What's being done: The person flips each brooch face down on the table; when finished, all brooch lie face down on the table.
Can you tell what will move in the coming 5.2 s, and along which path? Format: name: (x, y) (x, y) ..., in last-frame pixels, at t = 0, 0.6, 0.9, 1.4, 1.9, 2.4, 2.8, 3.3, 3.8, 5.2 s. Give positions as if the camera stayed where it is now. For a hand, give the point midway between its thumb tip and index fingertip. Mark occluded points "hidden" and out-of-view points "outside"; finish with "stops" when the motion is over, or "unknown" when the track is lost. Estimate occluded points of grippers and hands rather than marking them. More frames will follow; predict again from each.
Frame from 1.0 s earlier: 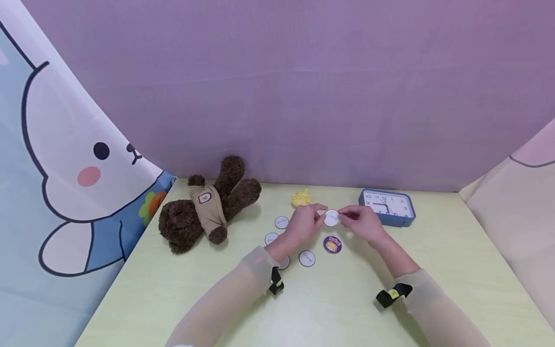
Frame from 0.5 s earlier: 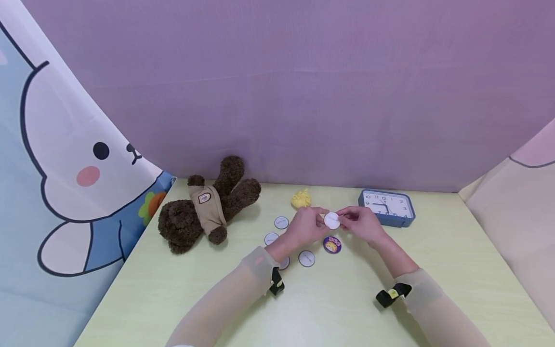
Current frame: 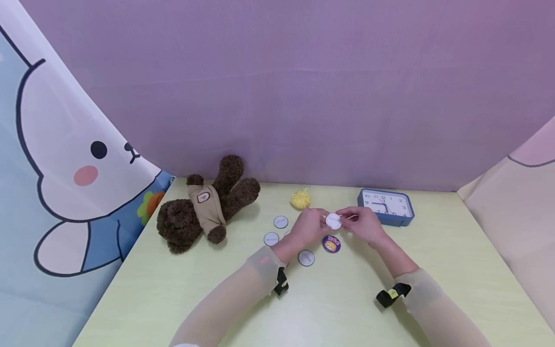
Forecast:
left hand: (330, 222) (328, 227) (327, 229) (327, 232) (324, 246) (328, 244) (326, 243) (323, 238) (326, 237) (325, 251)
right hand: (338, 218) (336, 225) (335, 226) (341, 236) (338, 247) (338, 244) (336, 239) (335, 237) (337, 236) (334, 248)

